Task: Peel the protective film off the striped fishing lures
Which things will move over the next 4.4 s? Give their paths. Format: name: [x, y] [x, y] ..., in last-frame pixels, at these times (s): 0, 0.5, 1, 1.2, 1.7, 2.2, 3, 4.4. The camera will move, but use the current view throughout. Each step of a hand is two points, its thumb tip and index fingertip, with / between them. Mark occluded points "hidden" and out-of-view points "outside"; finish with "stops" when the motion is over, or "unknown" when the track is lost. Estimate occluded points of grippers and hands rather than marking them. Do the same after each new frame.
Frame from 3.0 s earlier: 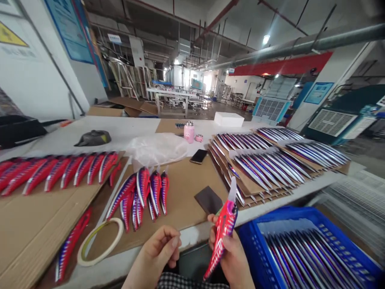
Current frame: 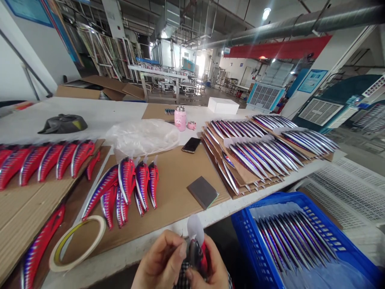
red and purple striped fishing lure: [197, 253] [197, 253] [199, 249] [198, 249] [201, 250] [199, 268] [202, 258] [202, 258]
right hand: [186, 273]/[198, 237] [188, 268]/[199, 238] [192, 265]/[201, 234] [193, 269]/[199, 235] [195, 270]/[198, 236] outside/[190, 253] [201, 281]/[200, 242] [202, 279]/[202, 242]

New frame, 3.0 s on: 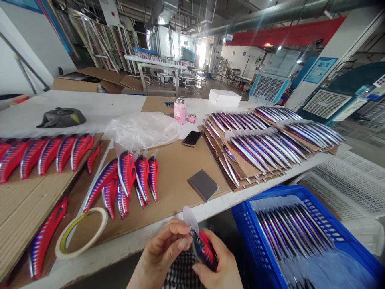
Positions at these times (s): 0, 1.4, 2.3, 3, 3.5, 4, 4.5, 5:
left hand: [187, 241]/[187, 236] [189, 235]/[184, 233] [187, 235]/[183, 231] [184, 234]/[187, 241] [185, 237]/[183, 246] [185, 237]/[179, 243] [189, 237]/[184, 244] [186, 241]/[182, 241]
right hand: [202, 269]/[201, 233] [202, 267]/[202, 233] [204, 264]/[203, 234] [206, 263]/[204, 234] [207, 261]/[206, 236] [209, 261]/[205, 237] [209, 264]/[207, 237] [207, 268]/[205, 236]

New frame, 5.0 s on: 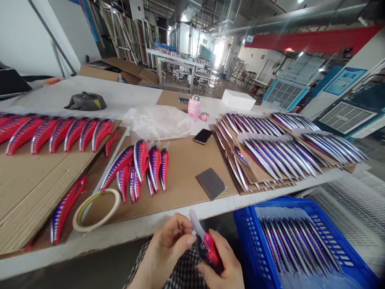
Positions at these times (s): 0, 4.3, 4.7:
red and purple striped fishing lure: [208, 249] [156, 163] [156, 163]
red and purple striped fishing lure: [141, 159] [213, 245] [212, 248]
left hand: [193, 234]/[189, 233] [211, 243]/[208, 231] [206, 230]/[206, 235]

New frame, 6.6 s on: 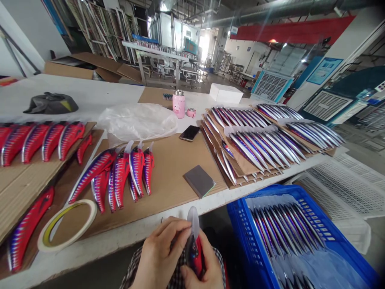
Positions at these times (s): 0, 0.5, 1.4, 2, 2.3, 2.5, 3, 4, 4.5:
red and purple striped fishing lure: [194, 251] [195, 249] [195, 272] [195, 278] [195, 278] [197, 281] [197, 278] [191, 280] [192, 279]
left hand: [187, 231]/[191, 230] [180, 228]/[186, 226] [191, 251]/[193, 246] [193, 250]/[195, 248] [194, 243]/[196, 243] [195, 244]/[198, 248] [192, 246]/[196, 243] [187, 247]/[192, 246] [188, 250]/[192, 251]
right hand: [187, 273]/[196, 233] [190, 271]/[196, 230] [195, 242]/[186, 256] [195, 243]/[187, 254] [190, 251]/[189, 247] [192, 247]/[190, 250] [196, 246]/[190, 241] [186, 256]/[188, 236] [187, 260]/[188, 240]

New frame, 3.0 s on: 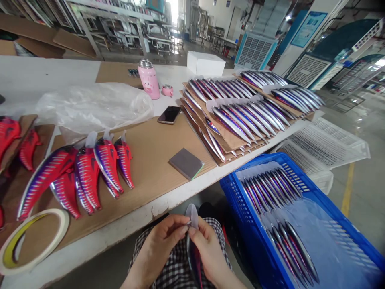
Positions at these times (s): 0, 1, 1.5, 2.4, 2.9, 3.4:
left hand: [186, 227]/[190, 222] [182, 228]/[187, 225] [184, 230]/[187, 230] [180, 233]/[179, 242] [171, 222]/[175, 218] [185, 232]/[187, 208]
right hand: [190, 226]/[184, 223] [181, 237]/[181, 219] [182, 240]/[181, 223] [178, 243]/[178, 222] [197, 237]/[184, 232] [193, 236]/[183, 233]

